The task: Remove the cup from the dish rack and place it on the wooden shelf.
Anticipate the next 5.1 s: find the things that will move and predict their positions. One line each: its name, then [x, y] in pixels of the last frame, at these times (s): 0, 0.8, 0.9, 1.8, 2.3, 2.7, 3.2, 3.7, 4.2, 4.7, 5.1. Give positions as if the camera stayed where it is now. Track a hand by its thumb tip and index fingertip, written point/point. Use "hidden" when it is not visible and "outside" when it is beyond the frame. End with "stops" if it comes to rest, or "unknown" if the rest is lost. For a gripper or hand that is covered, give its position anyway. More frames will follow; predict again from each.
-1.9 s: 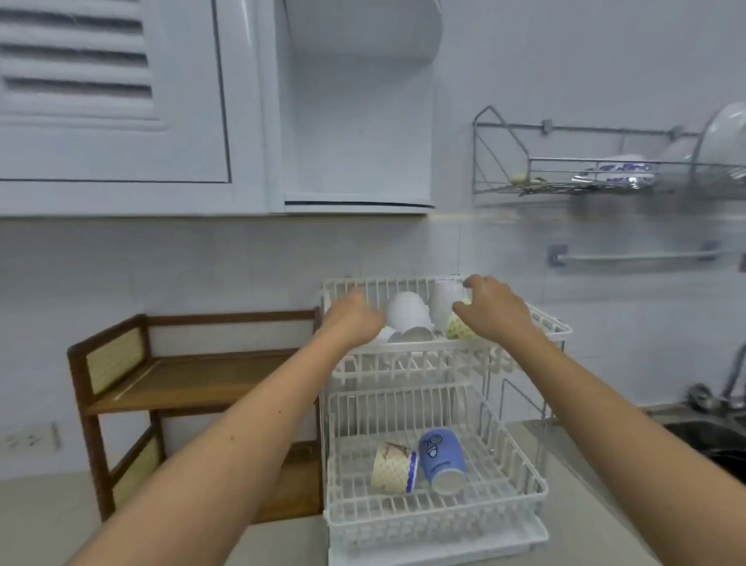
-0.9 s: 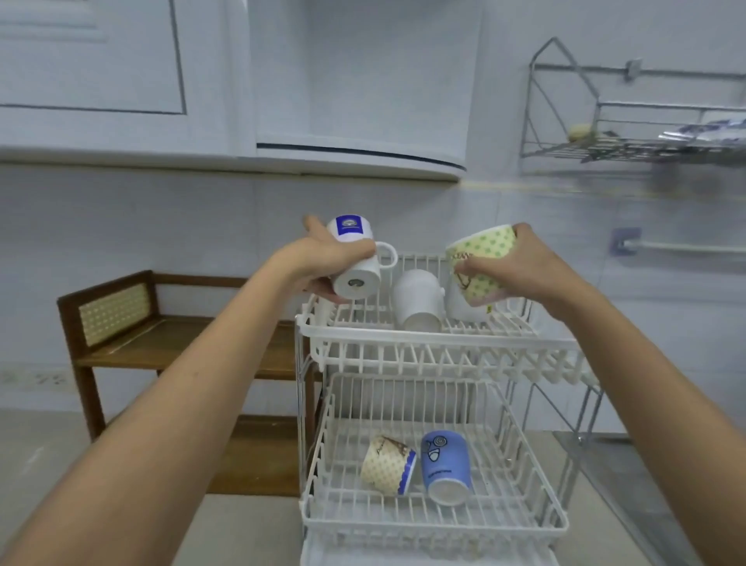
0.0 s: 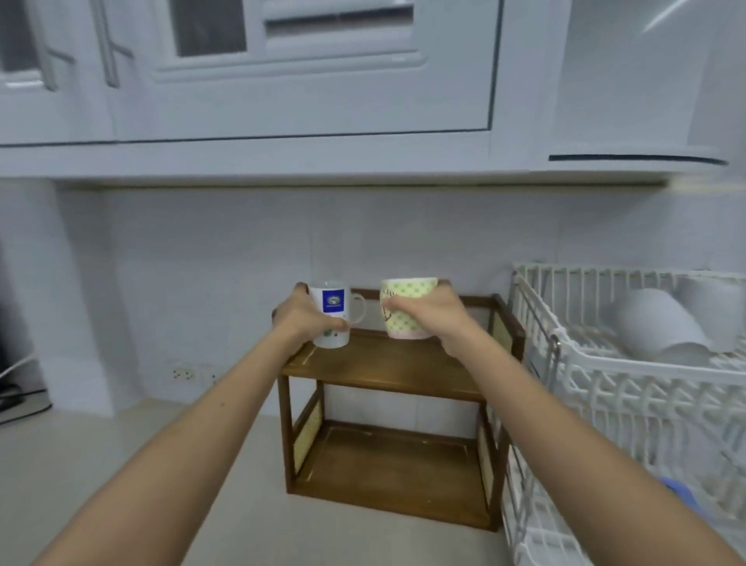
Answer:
white mug with blue logo: [331, 314] [341, 325] [342, 329] stops
green patterned mug: [409, 307] [394, 336] stops
white mug with broken handle: [659, 327] [659, 327] [659, 327] [661, 329] [663, 331] [643, 331] [635, 287] [453, 299] [327, 418] [339, 446] [342, 440]
white Jotun mug with handle: [711, 312] [711, 312] [711, 312] [711, 312] [711, 312] [701, 326] [736, 310] [611, 292] [395, 400] [394, 447] [393, 450]
left hand: [349, 328]/[318, 299] [355, 339]/[329, 314] [355, 342]/[328, 316] [523, 280]/[527, 258] [691, 304]/[617, 286] [709, 320]/[603, 293] [692, 274]/[610, 256] [497, 306]/[435, 250] [349, 431]/[311, 378] [356, 455]/[327, 420] [358, 451]/[322, 421]
right hand: [379, 307]/[410, 290] [368, 335]/[412, 322] [367, 337]/[411, 322] [584, 284]/[607, 257] outside/[687, 280] [715, 315]/[665, 302] outside/[745, 279] [590, 309]/[586, 270] [370, 425]/[406, 380] [372, 462]/[406, 437] [370, 465]/[404, 443]

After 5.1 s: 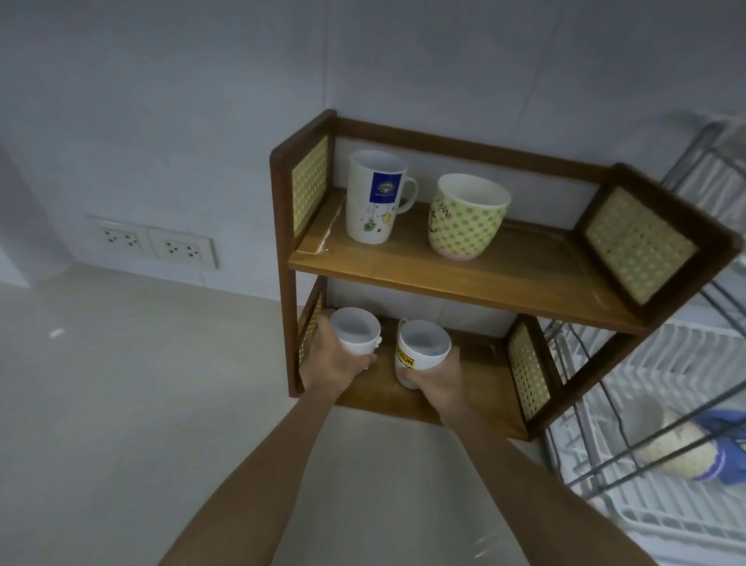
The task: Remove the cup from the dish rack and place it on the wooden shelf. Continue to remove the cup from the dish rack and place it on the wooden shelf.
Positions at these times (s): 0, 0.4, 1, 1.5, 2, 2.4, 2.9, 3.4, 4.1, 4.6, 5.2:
cream Paris mug: [674, 443] [674, 443] [674, 443] [679, 439] [658, 428] [692, 466] [576, 533] [413, 401] [433, 384] [488, 381] [490, 376]
blue cartoon face mug: [725, 446] [725, 446] [725, 446] [735, 445] [721, 442] outside outside [605, 262] [576, 233] [589, 240] [589, 240]
left hand: [380, 357]/[331, 316] [379, 367]/[339, 319] [698, 560]/[734, 547] [739, 441]/[653, 443] [726, 420]/[649, 431] [745, 485]/[701, 462] outside/[566, 500] [445, 434]/[402, 371] [468, 412]/[413, 345] [521, 401]/[465, 341] [517, 401]/[468, 353]
right hand: [394, 371]/[433, 345] [404, 381]/[436, 351] outside outside [717, 425]/[717, 430] outside outside [558, 251]/[624, 218] [535, 224]/[599, 204] [489, 477]/[525, 452] [452, 490]/[492, 460]

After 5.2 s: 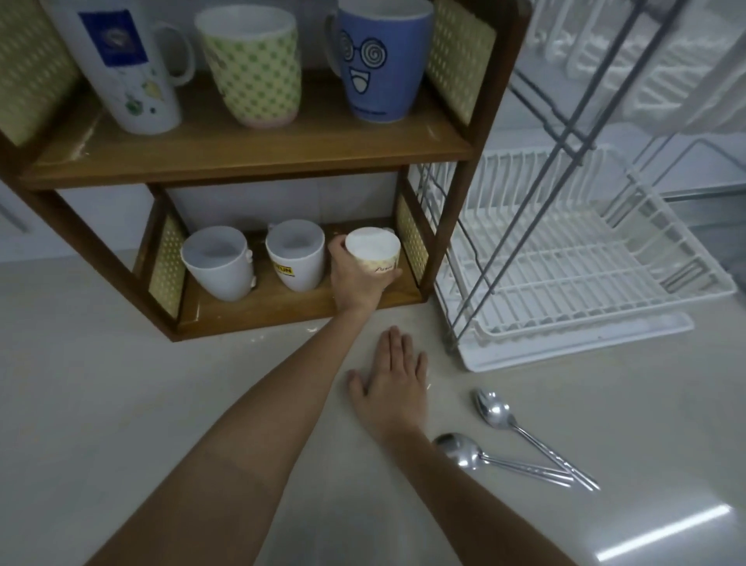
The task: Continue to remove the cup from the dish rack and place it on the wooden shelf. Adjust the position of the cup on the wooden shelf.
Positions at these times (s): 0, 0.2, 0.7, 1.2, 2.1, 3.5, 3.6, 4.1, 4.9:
white mug with blue logo: [122, 64] [122, 64] [122, 64] [122, 64] [102, 69] [62, 49] [79, 51] [69, 40] [69, 40]
green patterned mug: [251, 65] [251, 65] [251, 65] [251, 65] [261, 70] [273, 70] [265, 67] stops
left hand: [401, 269]/[347, 239] [401, 272]/[348, 239] [361, 276]/[347, 244] outside [114, 41]/outside [116, 30]/outside [137, 21]/outside [250, 8]/outside [278, 51]/outside
right hand: [356, 367]/[391, 328] [355, 367]/[390, 328] [355, 366]/[390, 328] outside [240, 53]/outside [252, 66]/outside [246, 66]/outside [325, 18]/[379, 5] [349, 42]/outside

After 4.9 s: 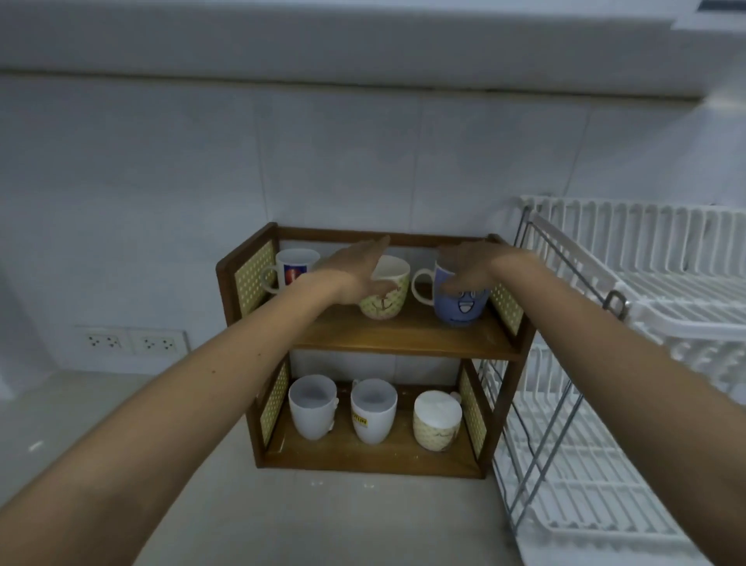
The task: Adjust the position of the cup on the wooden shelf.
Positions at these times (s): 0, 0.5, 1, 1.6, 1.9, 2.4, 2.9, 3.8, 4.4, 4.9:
left hand: [395, 284]/[390, 238] [310, 407]/[343, 390] [332, 398]/[317, 372] [331, 405]/[320, 371] [328, 411]/[333, 370] [348, 407]/[352, 365] [392, 420]/[395, 375] [346, 415]/[351, 367] [321, 416]/[333, 370] [375, 516]/[377, 466]
right hand: [437, 282]/[442, 249] [380, 413]/[382, 400] [366, 425]/[362, 378] [366, 421]/[359, 378] [370, 420]/[360, 379] [383, 394]/[390, 364] [437, 435]/[419, 399] [392, 411]/[393, 374] [365, 424]/[354, 378] [426, 527]/[421, 472]

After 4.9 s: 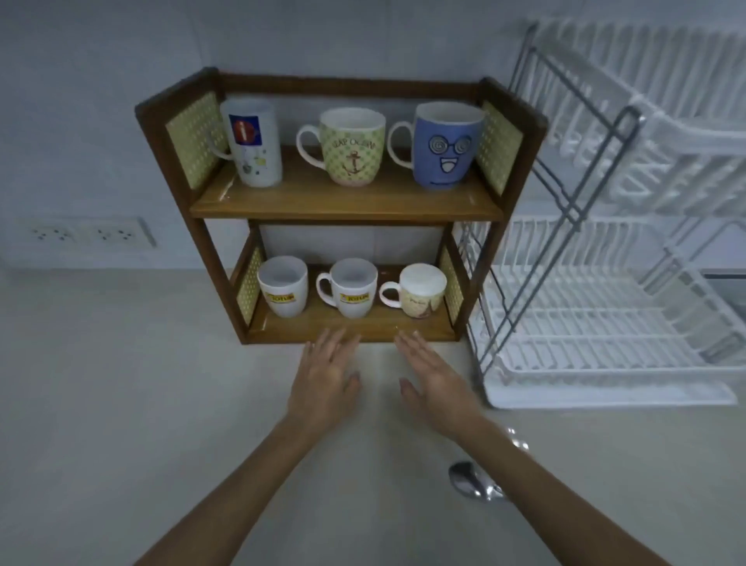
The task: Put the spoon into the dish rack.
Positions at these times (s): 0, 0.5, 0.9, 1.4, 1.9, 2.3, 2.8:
round metal spoon: [490, 489] [490, 489] [461, 484] [465, 477] [521, 305] [493, 324] [498, 328]
oval metal spoon: [519, 446] [531, 465] [537, 472] [585, 424] [576, 311] [546, 320] [535, 319]
left hand: [355, 373]/[355, 333] [522, 527]/[522, 497] [508, 506]/[486, 493] [538, 500]/[515, 477] [576, 317]/[580, 316] [538, 329]/[535, 325] [543, 329]/[539, 328]
right hand: [401, 378]/[397, 335] [535, 470]/[541, 465] [549, 482]/[556, 484] [597, 437]/[603, 431] [585, 311]/[584, 307] [556, 320]/[554, 315] [551, 315]/[546, 317]

